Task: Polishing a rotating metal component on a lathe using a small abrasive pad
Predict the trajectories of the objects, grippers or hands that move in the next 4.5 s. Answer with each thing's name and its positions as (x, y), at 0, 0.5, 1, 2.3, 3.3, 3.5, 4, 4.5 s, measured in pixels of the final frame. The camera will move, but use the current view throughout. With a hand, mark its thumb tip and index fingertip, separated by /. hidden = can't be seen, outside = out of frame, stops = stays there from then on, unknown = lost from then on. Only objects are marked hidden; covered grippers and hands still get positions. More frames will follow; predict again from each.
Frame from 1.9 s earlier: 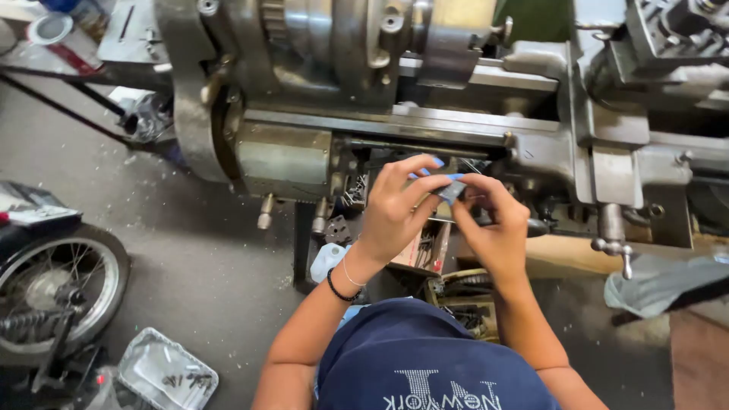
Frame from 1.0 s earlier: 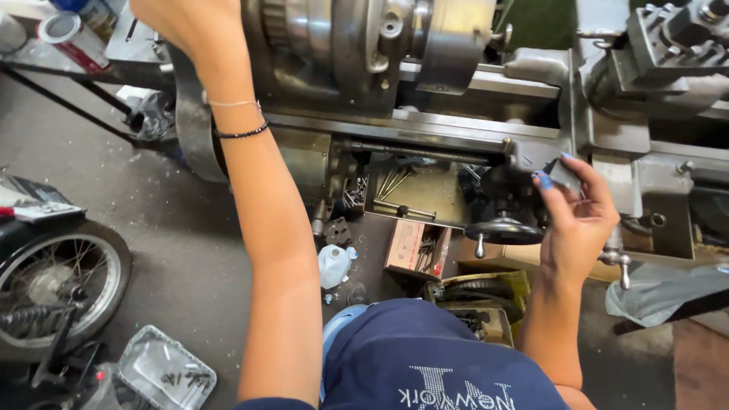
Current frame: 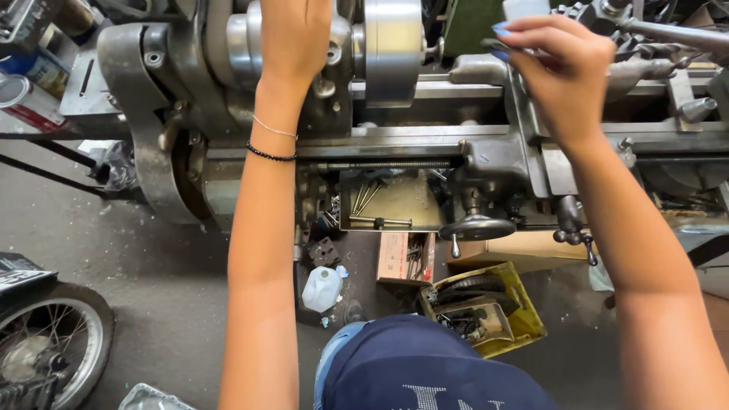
small gray abrasive pad: (494, 46) (452, 27) (447, 33) stops
left hand: outside outside outside/(291, 8) outside/(277, 5) stops
right hand: (502, 43)/(504, 41) (466, 32)/(460, 24) (467, 40)/(455, 37) (469, 43)/(450, 39) stops

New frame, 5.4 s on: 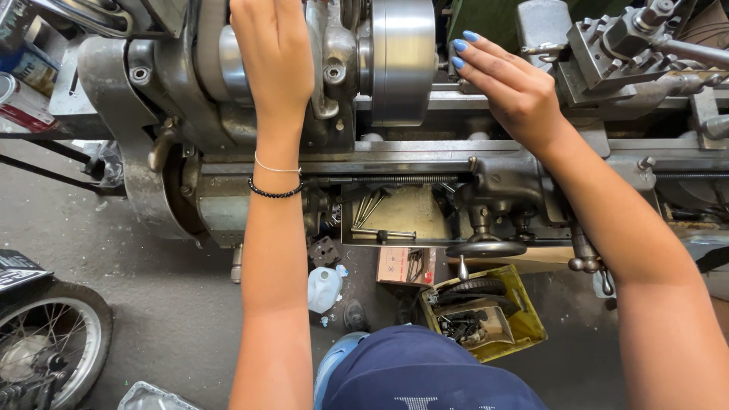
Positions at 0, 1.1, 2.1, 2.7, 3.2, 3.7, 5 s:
small gray abrasive pad: (453, 58) (483, 46) (460, 50) (455, 59) (455, 57) (455, 59) hidden
left hand: outside/(265, 20) outside outside outside/(326, 5) outside/(325, 16) outside/(325, 18) outside
right hand: (475, 75)/(458, 66) (483, 51)/(498, 28) (476, 51)/(466, 46) (480, 62)/(462, 57) (491, 65)/(461, 61) (484, 69)/(462, 60) unknown

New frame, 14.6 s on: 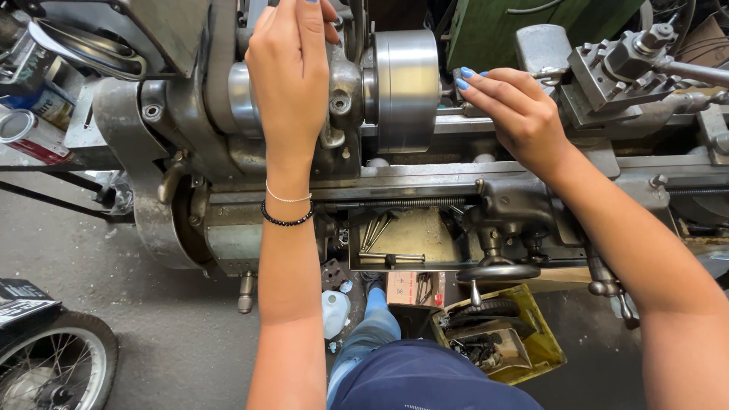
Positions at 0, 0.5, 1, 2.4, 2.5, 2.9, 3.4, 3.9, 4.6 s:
right hand: (488, 98)/(463, 87) (488, 99)/(463, 88) (488, 100)/(463, 88) (497, 80)/(478, 73) (495, 82)/(476, 76) (500, 89)/(468, 83) (491, 94)/(465, 85) stops

